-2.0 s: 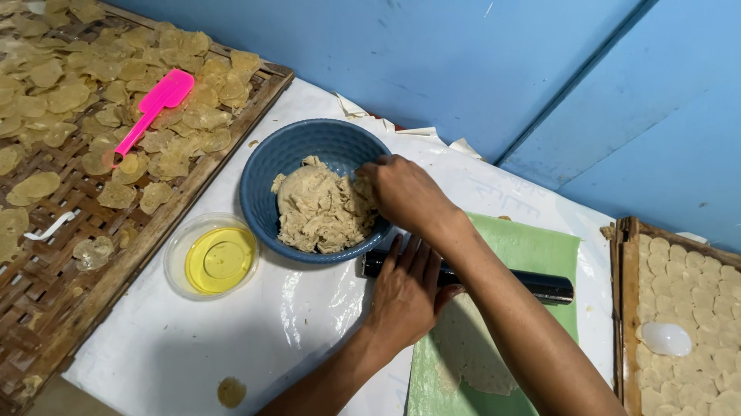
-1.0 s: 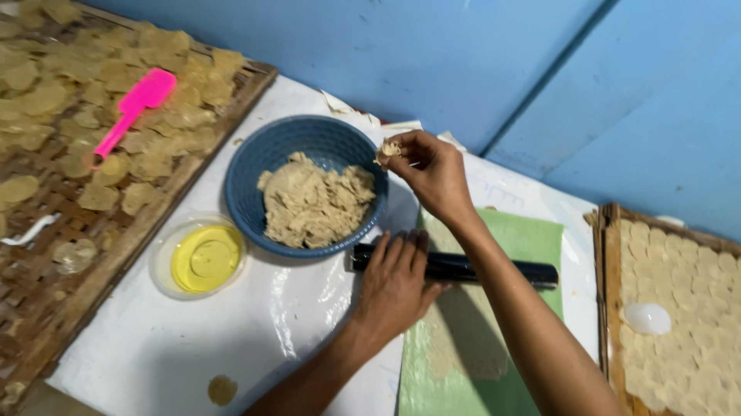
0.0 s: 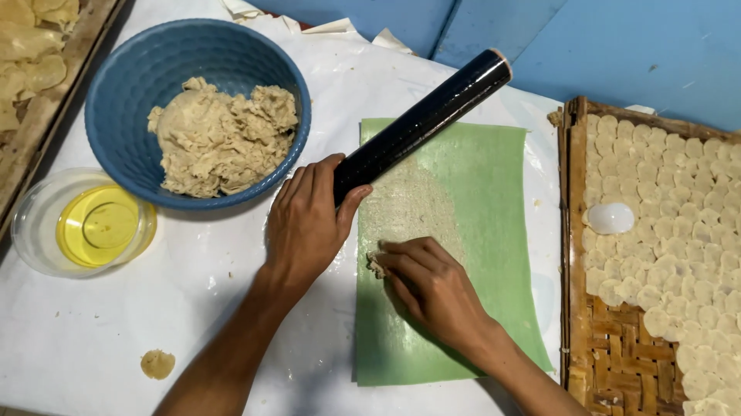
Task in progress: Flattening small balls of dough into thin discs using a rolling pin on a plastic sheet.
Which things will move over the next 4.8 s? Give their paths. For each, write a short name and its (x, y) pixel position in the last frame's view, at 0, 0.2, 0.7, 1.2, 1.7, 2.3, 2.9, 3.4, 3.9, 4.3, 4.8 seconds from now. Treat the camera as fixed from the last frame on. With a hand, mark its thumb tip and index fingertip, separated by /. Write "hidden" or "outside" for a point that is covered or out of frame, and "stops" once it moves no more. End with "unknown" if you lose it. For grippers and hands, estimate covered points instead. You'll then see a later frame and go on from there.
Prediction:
black rolling pin: (408, 133) (403, 129) (399, 129) (392, 130) (400, 211) (384, 262) (380, 258) (379, 230) (381, 228) (380, 237) (379, 194)
left hand: (367, 190)/(338, 159) (364, 187)/(336, 157) (362, 185)/(332, 154) (358, 189)/(329, 160) (370, 238)/(352, 196) (365, 285)/(347, 230) (357, 282)/(344, 227) (361, 253)/(344, 201) (369, 250)/(342, 195) (344, 254)/(343, 210) (346, 214)/(342, 172)
right hand: (389, 279)/(382, 257) (385, 286)/(377, 258) (392, 263)/(393, 238) (397, 292)/(383, 248) (434, 292)/(433, 265) (402, 257)/(407, 208) (403, 250)/(416, 198) (397, 223)/(404, 177) (400, 215)/(412, 167) (396, 243)/(404, 193) (390, 184)/(396, 148)

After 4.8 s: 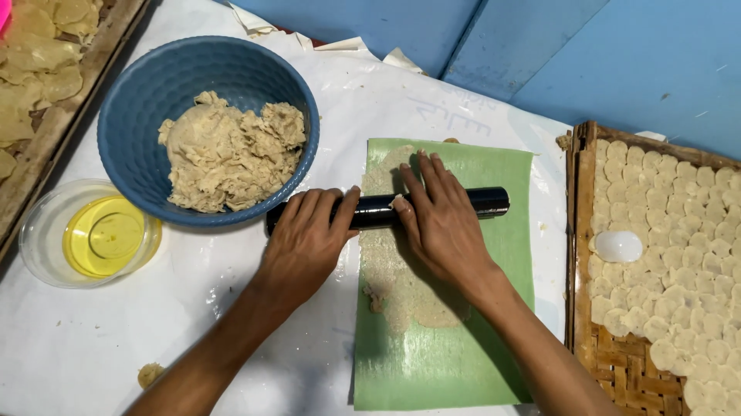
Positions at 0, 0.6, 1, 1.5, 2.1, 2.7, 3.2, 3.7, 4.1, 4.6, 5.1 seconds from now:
black rolling pin: (388, 211) (390, 233) (392, 206) (394, 207) (400, 259) (411, 237) (417, 276) (413, 298) (419, 279) (412, 311) (416, 247)
left hand: (353, 230)/(351, 188) (359, 277)/(353, 226) (372, 213)/(349, 165) (379, 206)/(350, 157) (377, 294)/(362, 243) (377, 251)/(372, 203) (381, 292)/(364, 234) (347, 309)/(369, 267) (388, 275)/(368, 223) (365, 333)/(360, 282) (385, 216)/(365, 166)
right hand: (399, 202)/(407, 165) (408, 254)/(413, 206) (408, 194)/(417, 149) (410, 197)/(418, 152) (425, 270)/(434, 222) (424, 188)/(441, 153) (423, 274)/(438, 222) (431, 283)/(441, 240) (432, 237)/(443, 195) (426, 310)/(443, 255) (441, 179)/(462, 147)

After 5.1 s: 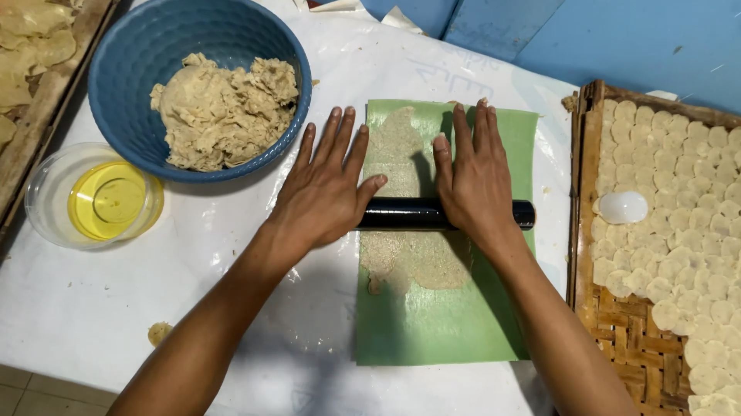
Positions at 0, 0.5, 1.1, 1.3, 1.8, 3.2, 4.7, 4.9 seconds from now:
black rolling pin: (413, 214) (410, 267) (409, 209) (412, 215) (416, 179) (399, 209) (401, 247) (398, 250)
green plastic sheet: (449, 233) (449, 233) (443, 186) stops
left hand: (381, 182)/(361, 132) (351, 285)/(358, 235) (357, 232)/(360, 184) (374, 222)/(361, 171) (351, 219)/(346, 180) (349, 232)/(346, 194) (327, 260)/(339, 222) (324, 257)/(337, 230)
right hand: (438, 142)/(462, 110) (405, 342)/(434, 245) (400, 307)/(433, 196) (418, 219)/(443, 156) (373, 252)/(379, 240) (399, 204)/(409, 163) (410, 271)/(424, 218) (416, 259)/(431, 212)

